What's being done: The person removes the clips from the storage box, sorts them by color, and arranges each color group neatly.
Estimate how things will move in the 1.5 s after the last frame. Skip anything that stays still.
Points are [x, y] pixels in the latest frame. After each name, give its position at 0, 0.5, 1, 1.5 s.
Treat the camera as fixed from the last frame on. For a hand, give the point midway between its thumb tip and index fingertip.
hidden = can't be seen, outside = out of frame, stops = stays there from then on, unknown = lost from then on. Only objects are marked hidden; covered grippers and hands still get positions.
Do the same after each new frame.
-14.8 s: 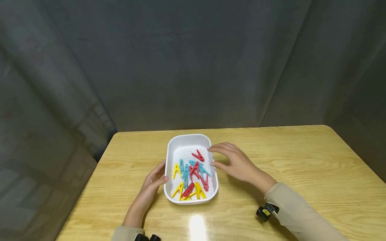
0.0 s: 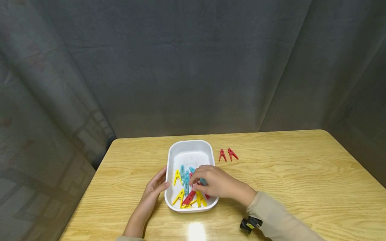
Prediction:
right hand: [193, 190] [192, 198] [191, 200] [193, 204]

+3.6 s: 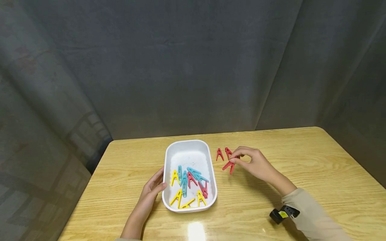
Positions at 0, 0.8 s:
red plastic clip: [230, 165] [245, 158]
right hand: [233, 162] [246, 153]

